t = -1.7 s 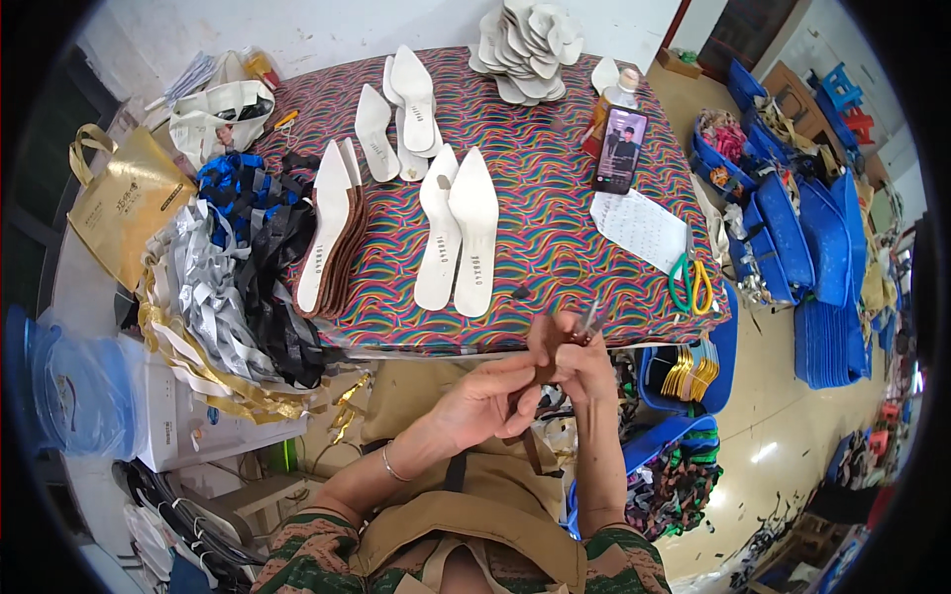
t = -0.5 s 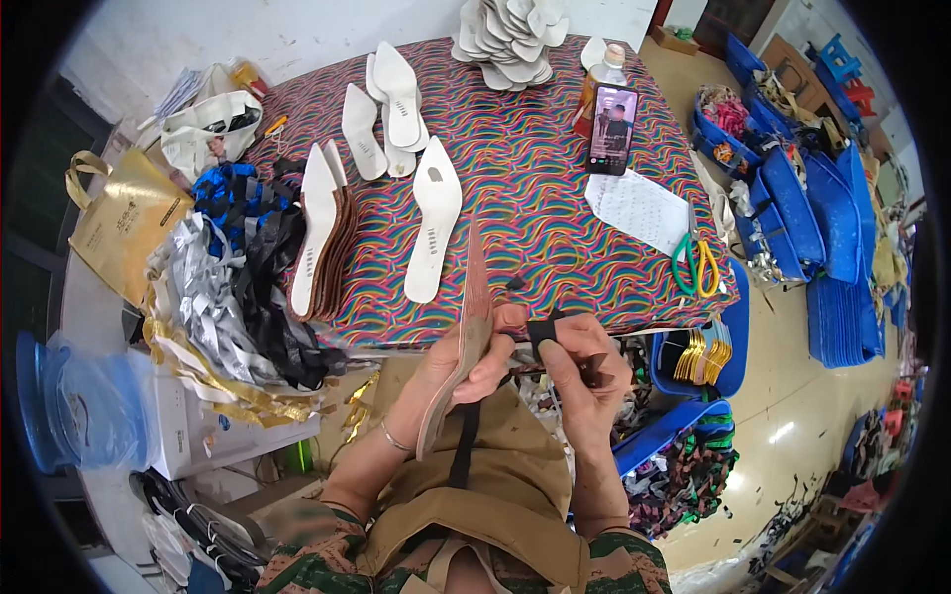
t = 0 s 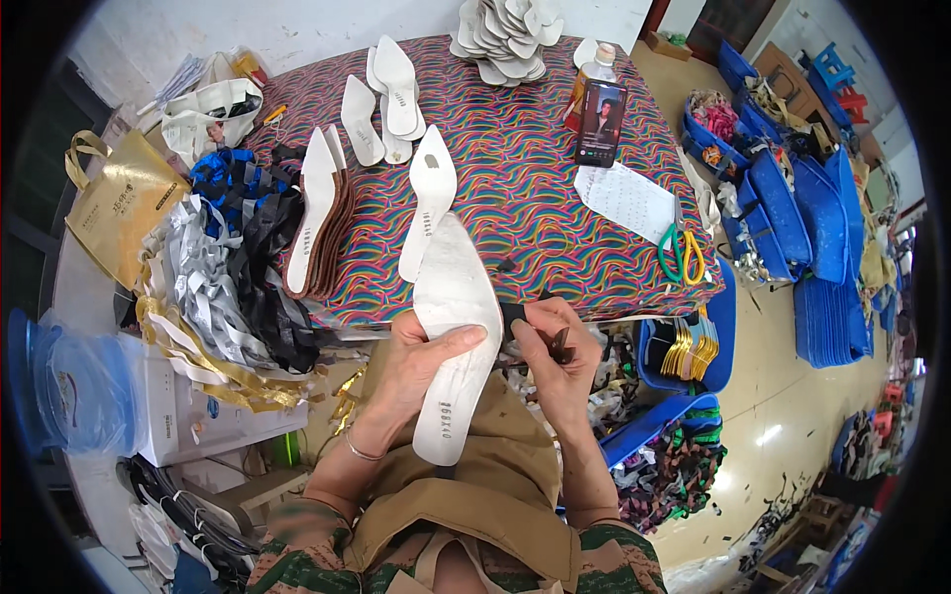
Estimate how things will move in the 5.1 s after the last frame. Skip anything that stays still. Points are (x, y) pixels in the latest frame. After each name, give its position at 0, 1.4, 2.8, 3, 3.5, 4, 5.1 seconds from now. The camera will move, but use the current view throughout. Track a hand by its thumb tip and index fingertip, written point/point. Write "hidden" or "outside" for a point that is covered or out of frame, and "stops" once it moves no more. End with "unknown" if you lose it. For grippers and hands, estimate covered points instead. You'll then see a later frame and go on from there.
white pointed insole: (461, 339) (461, 297) (450, 240) (488, 273) (493, 306) (422, 245) (489, 338)
brown strip with black backing: (511, 316) (501, 318) (485, 261) (526, 292) (525, 314) (471, 267) (501, 327)
small metal thread snips: (556, 346) hidden hidden (570, 306) (552, 318) hidden hidden
left hand: (478, 332)/(483, 318) (477, 269)/(491, 252) (475, 266)/(495, 286) (527, 325)/(526, 331) (522, 362)/(528, 354) (484, 279)/(492, 269) (501, 371)/(506, 310)
right hand: (518, 335)/(519, 314) (493, 366)/(487, 363) (503, 358)/(502, 341) (531, 298)/(527, 293) (520, 307)/(513, 296) (500, 377)/(503, 353) (535, 350)/(535, 330)

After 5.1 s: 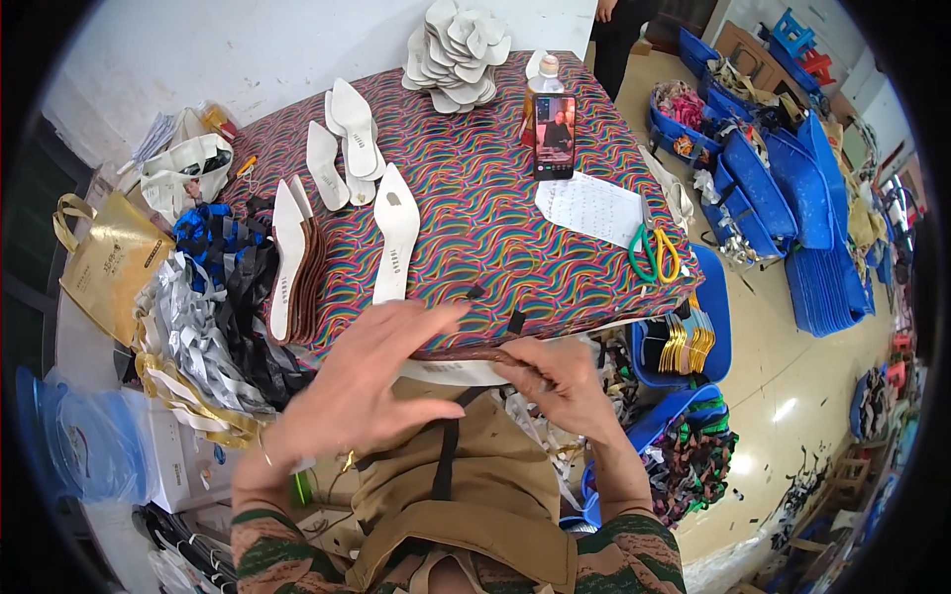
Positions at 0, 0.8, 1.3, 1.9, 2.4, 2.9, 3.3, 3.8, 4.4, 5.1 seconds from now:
white pointed insole: (446, 368) (459, 364) (440, 322) (455, 282) (442, 283) (419, 255) (416, 282) (421, 296) (425, 304) (425, 303)
brown strip with black backing: (464, 355) (488, 369) (440, 303) (445, 262) (437, 262) (489, 326) (527, 287) (510, 277) (514, 280) (517, 282)
small metal thread snips: hidden (586, 331) (505, 331) (501, 316) (522, 334) (598, 298) (647, 272) (492, 332) (481, 310) (523, 347)
left hand: (465, 397)/(461, 340) (456, 387)/(462, 365) (446, 283)/(460, 273) (446, 237)/(466, 233) (466, 288)/(483, 283) (435, 248)/(445, 246) (403, 244)/(413, 249) (408, 262)/(417, 262) (407, 271)/(416, 272) (442, 285)/(449, 284)
right hand: (499, 373)/(496, 354) (539, 340)/(543, 329) (460, 336)/(456, 321) (471, 319)/(478, 310) (489, 324)/(485, 300) (513, 344)/(501, 323) (611, 281)/(610, 277) (504, 318)/(485, 320) (492, 329)/(478, 322) (511, 340)/(511, 328)

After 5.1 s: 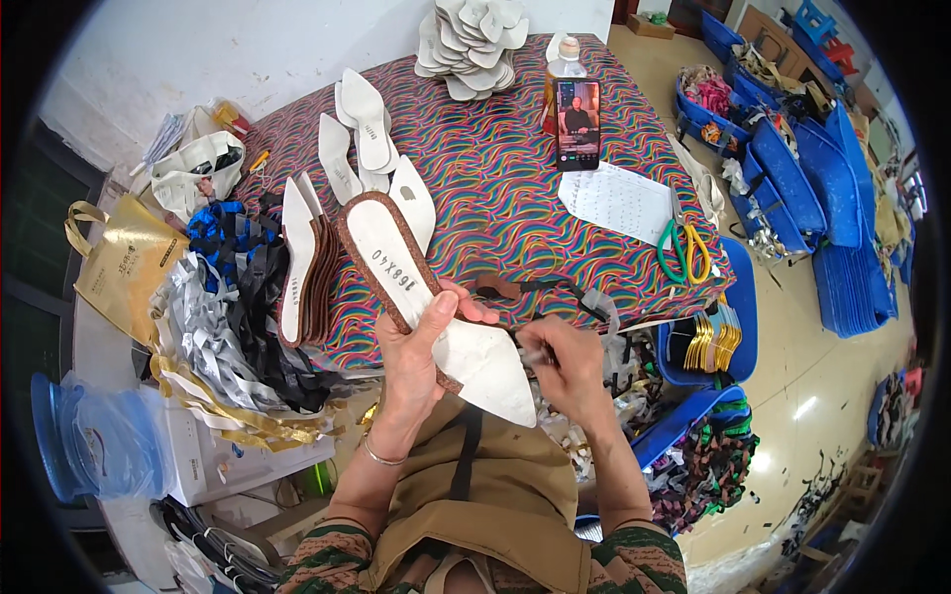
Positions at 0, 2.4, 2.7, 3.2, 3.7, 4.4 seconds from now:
white pointed insole: (434, 312) (473, 396) (449, 402) (422, 378) (389, 356) (325, 303)
small metal thread snips: (541, 356) (562, 288) (542, 313) hidden hidden (437, 268)
left hand: (451, 293)/(460, 291) (486, 355)/(538, 363) (458, 330)/(504, 353) (406, 302)/(462, 328) (407, 428)/(397, 336) (375, 363)/(333, 308)
right hand: (528, 348)/(528, 337) (526, 281)/(526, 296) (499, 309)/(502, 331) (474, 401)/(480, 403) (459, 368)/(454, 349) (406, 273)/(407, 278)

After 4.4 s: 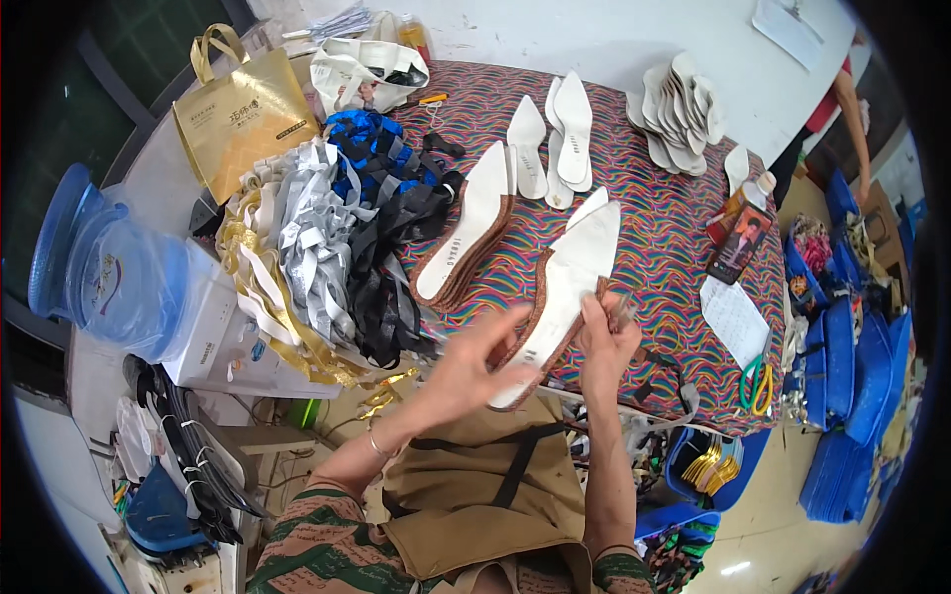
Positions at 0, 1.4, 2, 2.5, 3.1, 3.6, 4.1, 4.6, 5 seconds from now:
white pointed insole: (562, 304) (465, 214) stops
brown strip with black backing: (505, 437) (505, 437) (505, 437) (495, 438) (483, 415) (597, 421) (557, 396) (562, 378) (584, 381)
small metal thread snips: (618, 312) (515, 194) (658, 358) hidden hidden hidden (618, 429) (604, 451) (636, 407)
left hand: (524, 367)/(510, 297) (477, 261)/(449, 207) (478, 265)/(476, 224) (430, 428)/(429, 417) (455, 427)/(454, 426) (486, 392)/(487, 386) (551, 402)/(553, 387) (579, 349)/(574, 321) (601, 402)/(608, 333)
right hand: (589, 301)/(584, 305) (511, 205)/(530, 191) (652, 360)/(660, 349) (665, 465)/(669, 456) (524, 426)/(527, 417) (731, 481)/(740, 468) (588, 423)/(587, 413) (573, 449)/(577, 446) (613, 409)/(607, 397)

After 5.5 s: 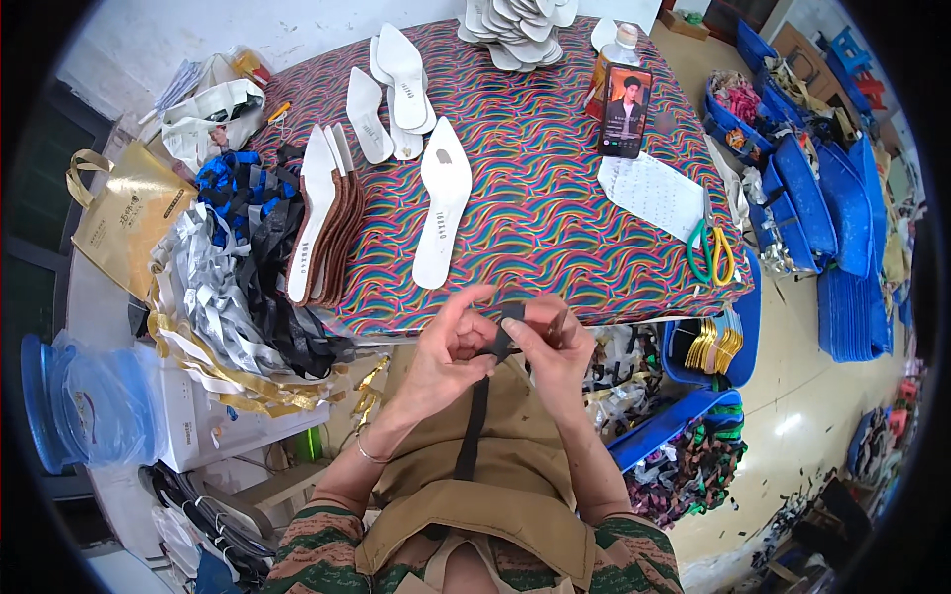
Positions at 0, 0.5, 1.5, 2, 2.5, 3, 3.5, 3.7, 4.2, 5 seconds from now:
white pointed insole with grey patch: (443, 202) (443, 202) (443, 202) (443, 202) (458, 228) (463, 338) (472, 350) (469, 348) (473, 332) (482, 303)
brown strip with black backing: (507, 327) (519, 336) (524, 330) (566, 315) (613, 328) (519, 317) (525, 319) (524, 322) (519, 304) (528, 313)
small metal thread snips: (554, 328) (562, 350) (528, 357) (589, 346) (662, 331) (574, 348) (571, 349) (568, 353) (559, 324) hidden
left hand: (495, 365)/(492, 291) (506, 332)/(516, 312) (515, 333)/(517, 326) (499, 248)/(484, 231) (476, 224)/(473, 208) (469, 323)/(499, 317) (493, 336)/(496, 320) (494, 336)/(498, 318) (492, 306)/(500, 293) (491, 266)/(510, 253)
right hand: (511, 325)/(517, 306) (525, 336)/(523, 326) (538, 344)/(530, 340) (570, 325)/(580, 315) (628, 325)/(621, 310) (532, 332)/(530, 321) (529, 335)/(528, 317) (527, 342)/(527, 321) (522, 304)/(521, 298) (524, 345)/(511, 341)

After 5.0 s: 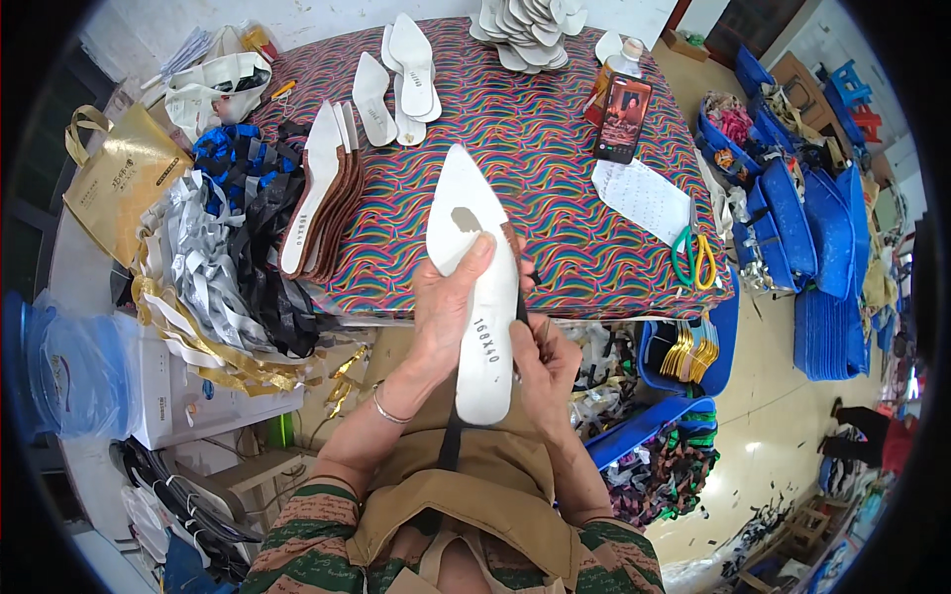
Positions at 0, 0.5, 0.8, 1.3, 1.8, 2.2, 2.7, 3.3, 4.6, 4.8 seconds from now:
white pointed insole with grey patch: (480, 282) (457, 252) (491, 291) (491, 287) (416, 227) (400, 243) (451, 295) (483, 349) (511, 344) (517, 343)
brown strip with black backing: (522, 297) (495, 260) (523, 318) (515, 315) (456, 255) (491, 315) (497, 303) (491, 355) (498, 295) (500, 284)
small metal thread snips: hidden hidden (562, 293) (556, 296) (522, 367) (514, 400) hidden hidden (552, 379) (544, 375)
left hand: (494, 245)/(511, 236) (483, 265)/(503, 281) (530, 346)/(531, 337) (520, 332)/(521, 326) (473, 254)/(480, 250) (416, 228)/(435, 244) (490, 338)/(505, 337) (457, 356)/(462, 329) (495, 264)/(520, 282) (493, 267)/(524, 273)
right hand: (516, 327)/(503, 323) (509, 365)/(507, 354) (522, 292)/(521, 278) (517, 282)/(523, 283) (503, 377)/(499, 351) (499, 360)/(503, 341) (537, 336)/(535, 319) (544, 346)/(520, 336) (503, 379)/(505, 370) (498, 374)/(505, 367)

